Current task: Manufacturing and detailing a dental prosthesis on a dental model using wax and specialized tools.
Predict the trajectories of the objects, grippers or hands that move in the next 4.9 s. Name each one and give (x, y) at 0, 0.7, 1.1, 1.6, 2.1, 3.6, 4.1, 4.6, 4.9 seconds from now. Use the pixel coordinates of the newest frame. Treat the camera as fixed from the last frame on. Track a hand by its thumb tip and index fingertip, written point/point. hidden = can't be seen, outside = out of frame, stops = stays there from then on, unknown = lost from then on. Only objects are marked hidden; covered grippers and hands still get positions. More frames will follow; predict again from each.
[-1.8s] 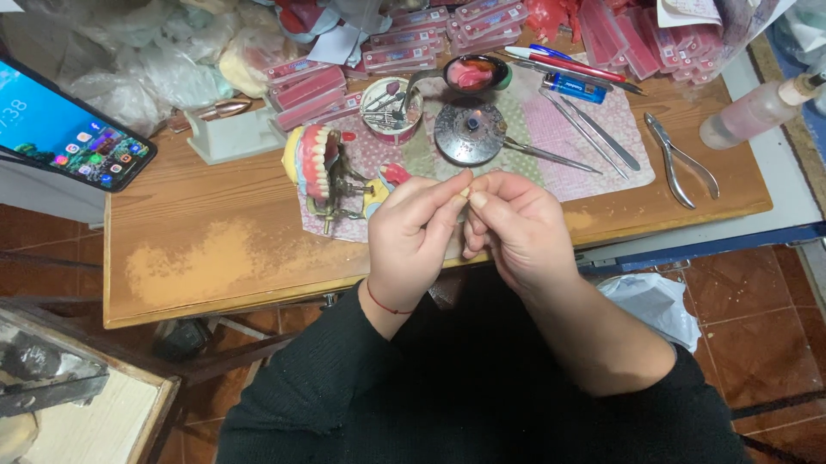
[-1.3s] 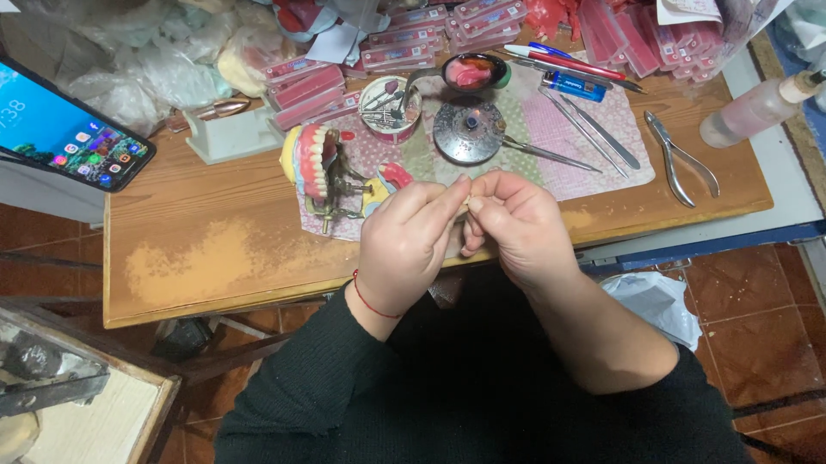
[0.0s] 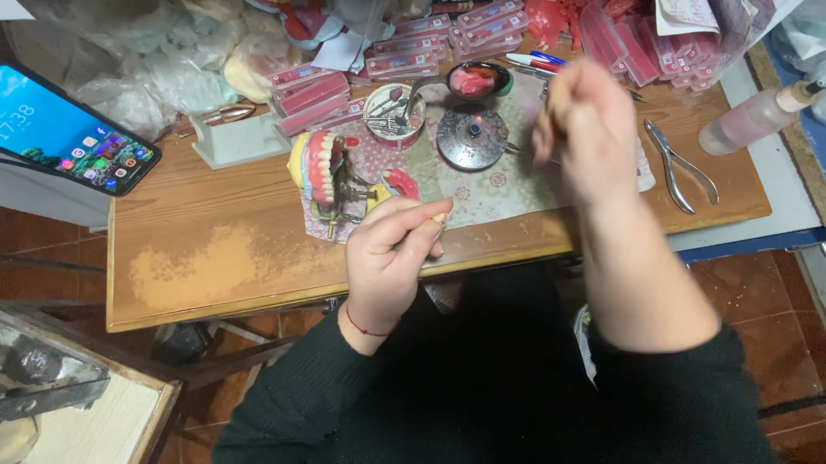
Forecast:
small ivory artificial tooth: (439, 219) (430, 216) (431, 213) (434, 211) (450, 214) (431, 238) (435, 265) (419, 250) (410, 241)
left hand: (437, 223)/(447, 204) (426, 222)/(436, 203) (428, 221)/(437, 200) (431, 218)/(437, 192) (447, 220)/(451, 189) (441, 246)/(428, 230) (444, 276)/(430, 254) (442, 308)/(433, 287) (419, 298)/(417, 270)
right hand: (562, 102)/(553, 111) (506, 70)/(520, 59) (511, 62)/(515, 58) (474, 192)/(462, 192) (464, 208)/(454, 215) (525, 67)/(520, 70) (486, 201)/(487, 177) (435, 301)/(424, 286) (422, 274)/(413, 262)

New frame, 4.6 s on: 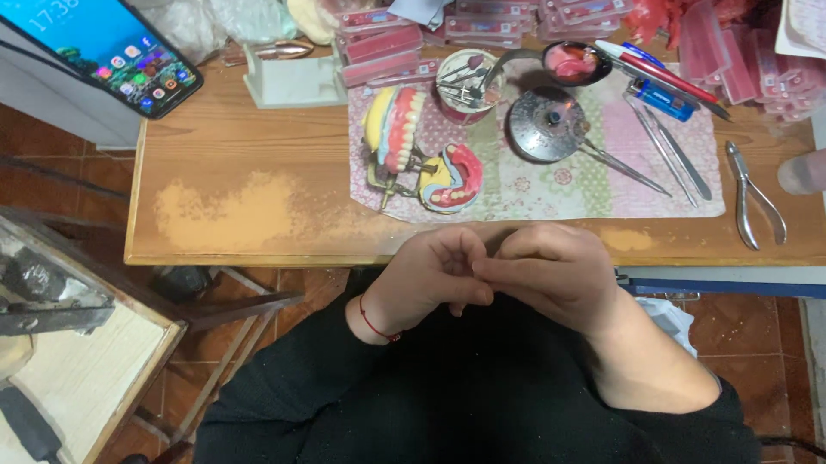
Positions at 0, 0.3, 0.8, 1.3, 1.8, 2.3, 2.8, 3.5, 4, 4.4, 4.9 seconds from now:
small ivory artificial tooth: (478, 231) (469, 219) (455, 199) stops
left hand: (487, 295)/(481, 271) (467, 281)/(469, 251) (424, 247)/(404, 237) (436, 247)/(425, 238) (453, 210)/(445, 177) (456, 197)/(451, 187) (455, 195)/(448, 194) (451, 200)/(442, 190) stops
right hand: (488, 287)/(482, 271) (475, 257)/(472, 243) (460, 203)/(470, 188) (454, 202)/(460, 186) (465, 203)/(468, 178) (464, 203)/(469, 171) (465, 200)/(467, 178) (459, 204)/(464, 183) stops

